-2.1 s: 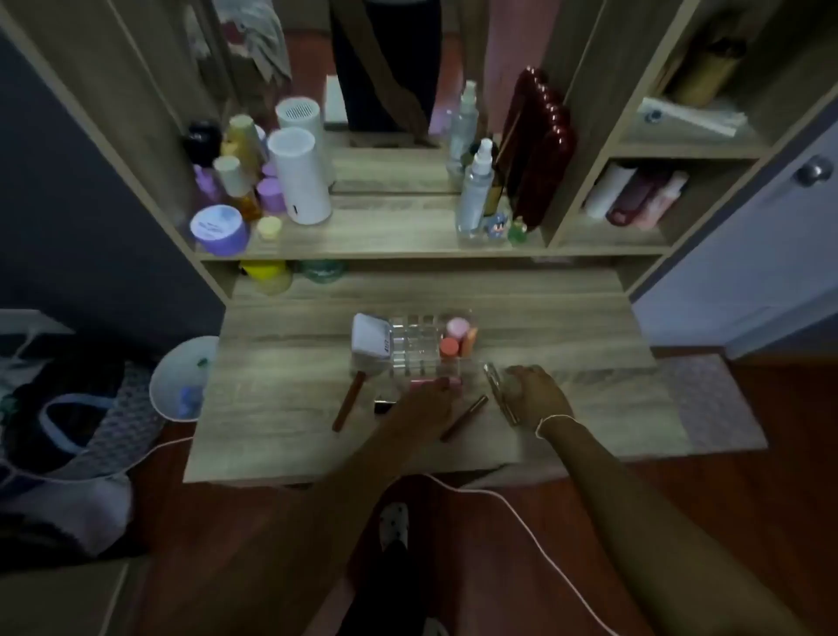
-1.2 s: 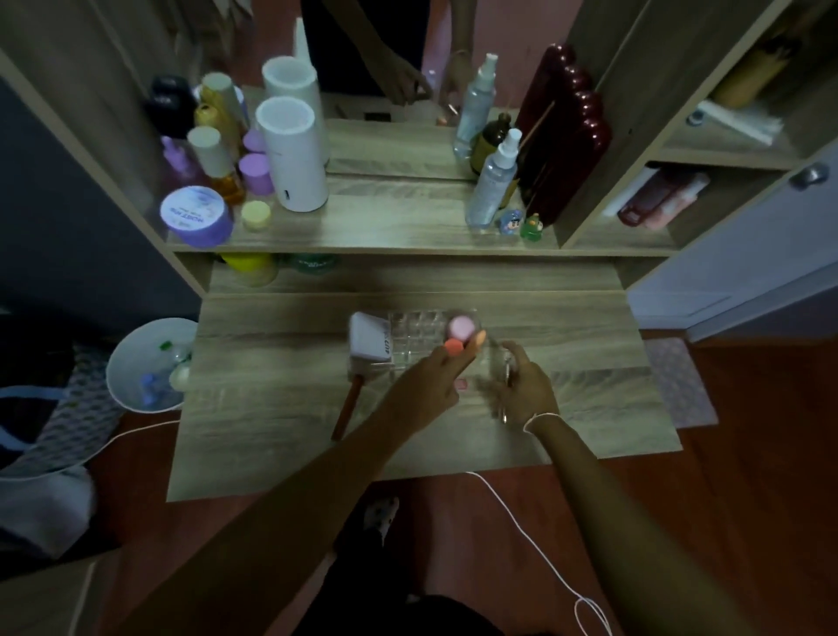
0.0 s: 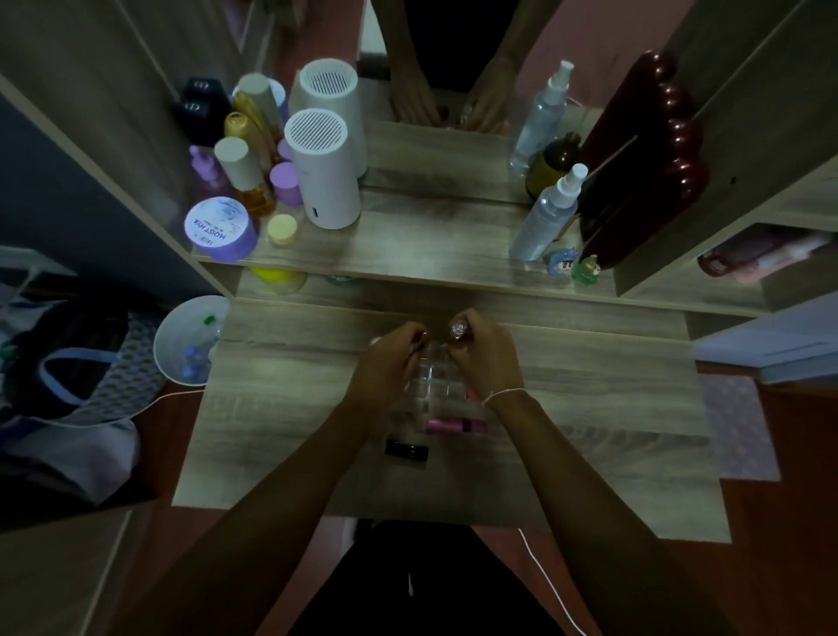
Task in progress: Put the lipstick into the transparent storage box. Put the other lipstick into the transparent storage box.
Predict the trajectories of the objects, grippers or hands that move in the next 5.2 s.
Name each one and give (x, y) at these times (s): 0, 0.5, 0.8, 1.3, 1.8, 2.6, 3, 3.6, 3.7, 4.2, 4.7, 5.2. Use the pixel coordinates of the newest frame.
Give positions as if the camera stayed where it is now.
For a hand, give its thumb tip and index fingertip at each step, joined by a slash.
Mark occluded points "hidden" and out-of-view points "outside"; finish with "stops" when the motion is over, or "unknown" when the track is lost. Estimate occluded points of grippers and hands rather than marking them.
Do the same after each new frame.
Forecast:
silver-capped lipstick tube: (460, 332) (447, 349) stops
long brown lipstick tube: hidden hidden hidden hidden hidden (360, 428) (355, 435) (392, 396) (398, 390) (412, 378) (410, 364) (406, 367)
pink lipstick tube: (454, 425) (454, 425) (454, 425) (454, 425) (454, 425) (447, 429) (455, 443) (481, 396) (492, 385) (478, 358) (468, 350) (466, 351)
left hand: (419, 349)/(424, 335) (416, 362)/(421, 342) (418, 363)/(422, 341) (420, 364)/(419, 343) (395, 389)/(383, 353) (368, 441)/(353, 416) (354, 451)/(351, 437) (403, 402)/(402, 387) (414, 393)/(414, 379) (426, 379)/(427, 370) (422, 376)/(418, 361) (426, 379)/(416, 358)
right hand: (451, 353)/(454, 334) (444, 366)/(444, 349) (445, 365)/(445, 345) (448, 363)/(451, 340) (448, 378)/(470, 334) (461, 455)/(463, 423) (468, 457)/(475, 441) (477, 406)/(486, 397) (485, 390)/(493, 382) (472, 366)/(475, 356) (467, 362)/(468, 352) (465, 366)/(472, 345)

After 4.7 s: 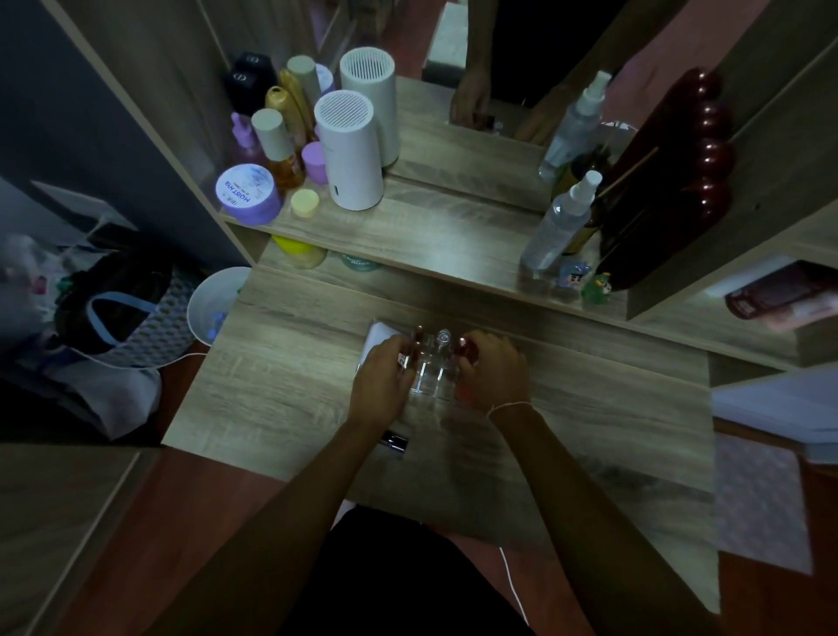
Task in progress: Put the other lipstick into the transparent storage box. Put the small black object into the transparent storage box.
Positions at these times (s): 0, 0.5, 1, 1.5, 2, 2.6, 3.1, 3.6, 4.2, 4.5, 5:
short black lipstick: (394, 441) (394, 441) (394, 441) (390, 437) (443, 420) (440, 370) (437, 368) (436, 361) (432, 357) (425, 360) (427, 361)
left hand: (414, 362)/(413, 347) (416, 365)/(410, 343) (371, 395)/(376, 381) (346, 440)/(362, 395) (354, 432)/(358, 397) (357, 431)/(361, 398) (355, 431)/(361, 399) (356, 432)/(361, 400) (362, 418)/(373, 383) (393, 395)/(411, 352) (398, 394)/(417, 350)
right hand: (461, 356)/(463, 347) (457, 359)/(469, 340) (435, 399)/(437, 396) (392, 454)/(398, 430) (435, 440)/(448, 434) (431, 379)/(443, 370) (433, 374)/(435, 358) (424, 368)/(439, 359) (432, 368)/(442, 360) (428, 379)/(435, 352) (427, 387)/(430, 361)

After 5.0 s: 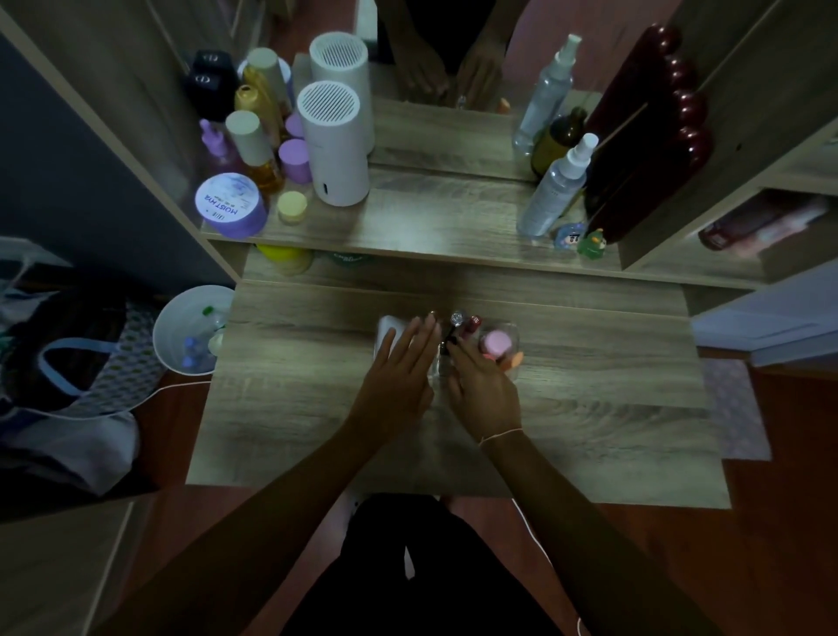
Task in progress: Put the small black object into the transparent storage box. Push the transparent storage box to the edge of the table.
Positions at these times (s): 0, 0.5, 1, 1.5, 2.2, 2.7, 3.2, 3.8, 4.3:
transparent storage box: (445, 350) (445, 350) (445, 350) (447, 349) (478, 357) (543, 356) (568, 345) (583, 333) (582, 332)
left hand: (426, 381)/(434, 335) (427, 358)/(415, 309) (385, 392)/(367, 350) (384, 400)/(370, 357) (420, 405)/(406, 357) (496, 399)/(477, 355) (523, 369)/(514, 342) (542, 360)/(529, 334) (542, 358)/(527, 333)
right hand: (451, 369)/(449, 343) (472, 344)/(487, 314) (507, 404)/(527, 368) (498, 407)/(516, 371) (523, 412)/(548, 381) (591, 410)/(618, 379) (629, 381)/(642, 361) (644, 364)/(651, 357) (642, 365)/(650, 355)

